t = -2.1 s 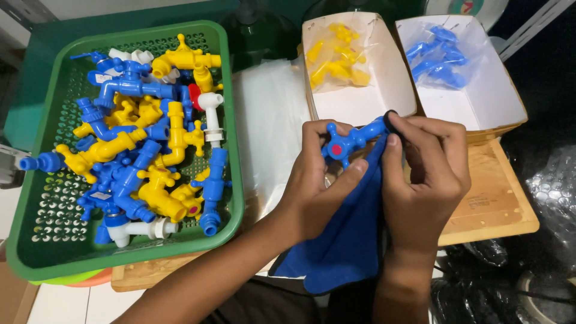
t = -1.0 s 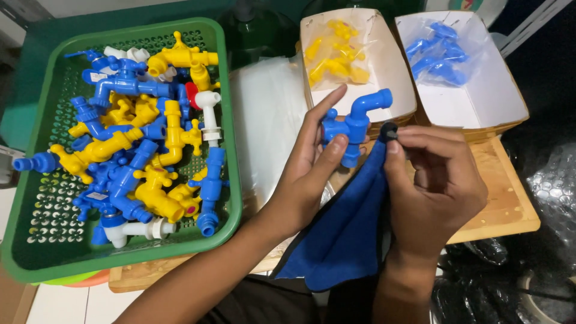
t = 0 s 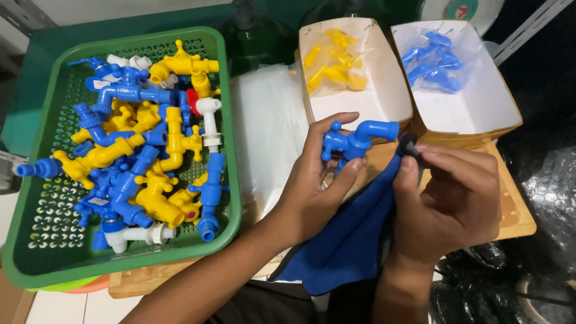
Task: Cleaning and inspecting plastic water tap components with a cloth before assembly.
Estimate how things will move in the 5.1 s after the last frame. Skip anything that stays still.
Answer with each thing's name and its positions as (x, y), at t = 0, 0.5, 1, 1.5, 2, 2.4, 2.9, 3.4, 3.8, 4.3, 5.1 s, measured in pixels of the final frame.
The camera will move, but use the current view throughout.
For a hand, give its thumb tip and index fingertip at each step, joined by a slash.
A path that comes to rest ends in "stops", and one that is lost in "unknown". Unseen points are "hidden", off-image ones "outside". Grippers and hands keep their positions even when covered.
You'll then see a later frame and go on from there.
blue plastic tap with cross handle: (356, 144) (356, 145) (356, 156) (353, 157) (344, 148) (344, 150) (336, 150) (327, 159) (317, 153) stops
blue cloth with black trim: (347, 234) (342, 234) (344, 236) (344, 237) (334, 239) (328, 248) (324, 253) (320, 261) stops
left hand: (358, 160)/(353, 117) (360, 163)/(353, 127) (354, 168)/(358, 137) (347, 174)/(357, 140) (343, 157)/(344, 132) (344, 164)/(341, 128) (338, 160)/(338, 134) (339, 173)/(329, 146) (328, 164)/(317, 138) (322, 163)/(311, 134) (323, 162)/(311, 130)
right hand: (415, 148)/(431, 155) (390, 142)/(389, 151) (405, 145)/(409, 144) (413, 154)/(405, 151) (385, 146)/(380, 136) (386, 155)/(389, 149) (382, 150)/(390, 148) (349, 166)/(355, 167) (352, 163)/(360, 167) (350, 160)/(362, 165) (351, 159)/(355, 163)

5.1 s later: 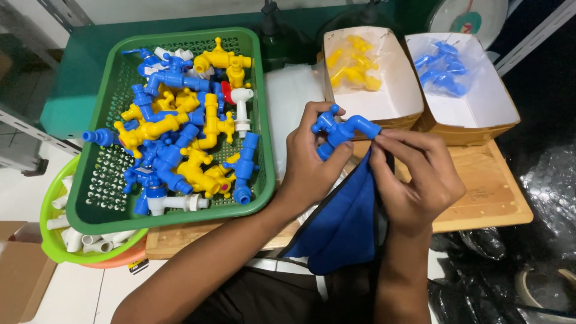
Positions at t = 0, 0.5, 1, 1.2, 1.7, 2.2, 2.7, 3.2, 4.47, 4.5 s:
blue plastic tap with cross handle: (342, 131) (343, 133) (340, 131) (340, 132) (343, 136) (345, 132) (350, 136) (358, 130) (347, 116) (347, 116)
blue cloth with black trim: (342, 221) (345, 218) (342, 218) (341, 218) (349, 218) (343, 218) (349, 215) (359, 215) (353, 224) (353, 224)
left hand: (349, 142)/(339, 114) (349, 144)/(340, 116) (350, 143)/(338, 113) (346, 144)/(338, 115) (349, 147)/(342, 119) (350, 142)/(342, 111) (359, 148)/(348, 117) (367, 143)/(353, 114) (339, 115)/(336, 93) (339, 116)/(336, 94)
right hand: (376, 134)/(380, 137) (381, 142)/(389, 135) (361, 148)/(383, 133) (373, 142)/(382, 133) (387, 149)/(387, 142) (371, 143)/(386, 136) (384, 142)/(385, 149) (408, 143)/(421, 142) (376, 139)/(382, 142) (377, 139)/(383, 141)

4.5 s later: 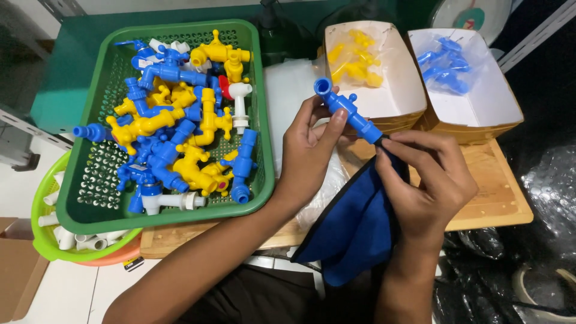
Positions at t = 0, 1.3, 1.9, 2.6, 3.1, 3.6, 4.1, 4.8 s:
blue plastic tap with cross handle: (349, 113) (341, 113) (335, 113) (327, 120) (332, 110) (333, 108) (334, 109) (331, 121)
blue cloth with black trim: (355, 225) (344, 221) (340, 220) (344, 222) (335, 229) (336, 230) (339, 225) (346, 221)
left hand: (342, 113)/(339, 90) (340, 115)/(332, 88) (328, 111)/(322, 93) (324, 125)/(324, 89) (334, 114)/(319, 87) (343, 111)/(321, 97) (345, 113)/(325, 91) (333, 127)/(321, 87)
right hand: (381, 138)/(387, 141) (364, 149)/(386, 139) (364, 138)/(368, 139) (365, 157)/(364, 150) (350, 160)/(364, 152) (354, 147)/(352, 161) (359, 150)/(370, 144) (378, 153)/(383, 141)

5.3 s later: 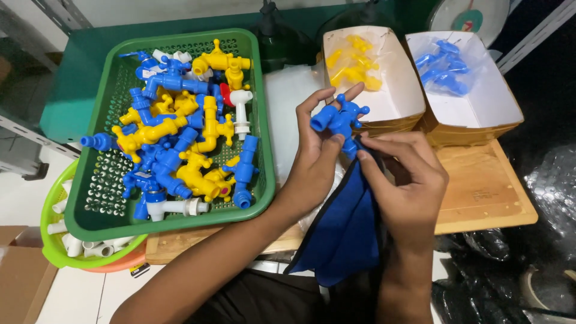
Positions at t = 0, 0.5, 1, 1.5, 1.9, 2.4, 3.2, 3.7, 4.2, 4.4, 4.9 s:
blue plastic tap with cross handle: (339, 122) (344, 121) (356, 126) (355, 124) (362, 130) (367, 134) (359, 127) (365, 137) (367, 138) (364, 134) (371, 140)
blue cloth with black trim: (344, 227) (341, 225) (348, 222) (350, 220) (351, 217) (356, 220) (352, 222) (355, 221) (353, 223) (353, 220) (355, 219)
left hand: (343, 132)/(336, 93) (348, 133)/(346, 112) (360, 140)/(347, 121) (359, 138)/(340, 116) (368, 146)/(356, 97) (373, 151)/(361, 108) (360, 140)/(345, 102) (368, 155)/(351, 116) (373, 156)/(362, 113) (369, 151)/(352, 111) (376, 159)/(358, 119)
right hand: (360, 152)/(366, 137) (360, 147)/(367, 135) (384, 138)/(389, 127) (393, 136)/(401, 134) (398, 137)/(411, 124) (405, 136)/(407, 133) (390, 138)/(396, 146) (409, 137)/(415, 136) (406, 138)/(406, 138) (404, 140)/(407, 143) (416, 140)/(419, 140)

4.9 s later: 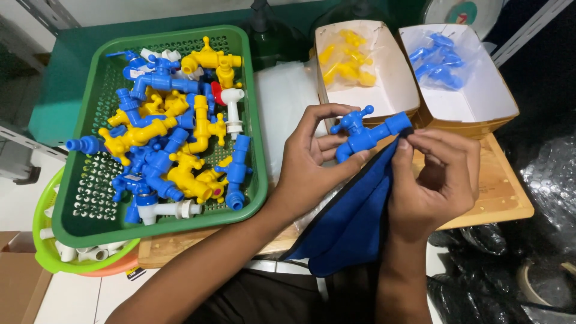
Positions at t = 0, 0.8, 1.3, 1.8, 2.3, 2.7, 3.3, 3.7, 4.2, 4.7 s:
blue plastic tap with cross handle: (364, 137) (365, 138) (369, 141) (372, 146) (381, 149) (363, 133) (370, 146) (361, 146) (355, 137) (357, 142)
blue cloth with black trim: (349, 218) (349, 216) (351, 217) (353, 223) (355, 221) (356, 214) (345, 221) (337, 232) (341, 224) (340, 226)
left hand: (369, 156)/(350, 115) (370, 160)/(348, 119) (373, 160)/(355, 119) (376, 166)/(367, 122) (379, 171)/(377, 122) (367, 151)/(361, 109) (368, 160)/(379, 126) (365, 165)/(376, 127) (365, 151)/(362, 110) (364, 158)/(366, 114)
right hand: (409, 136)/(412, 135) (409, 133)/(414, 134) (420, 138)/(424, 139) (422, 136)/(426, 140) (424, 138)/(431, 139) (435, 146)/(447, 151) (394, 146)/(407, 147) (368, 153)/(370, 154) (376, 153)/(400, 154) (387, 148)/(396, 136)

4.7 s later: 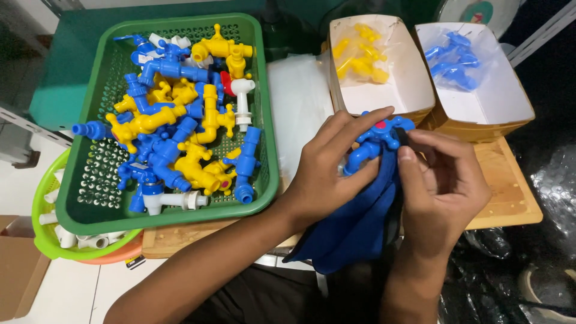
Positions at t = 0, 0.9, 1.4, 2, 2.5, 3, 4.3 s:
blue cloth with black trim: (353, 223) (353, 226) (357, 220) (357, 219) (361, 218) (360, 223) (452, 159)
left hand: (381, 156)/(388, 110) (382, 145)/(383, 103) (379, 144)/(375, 122) (376, 145)/(366, 115) (384, 150)/(383, 126) (383, 148)/(380, 122) (382, 146)/(372, 125)
right hand: (406, 147)/(416, 135) (389, 140)/(395, 149) (408, 137)/(433, 138) (412, 142)/(411, 130) (419, 137)/(418, 125) (417, 148)/(422, 155) outside

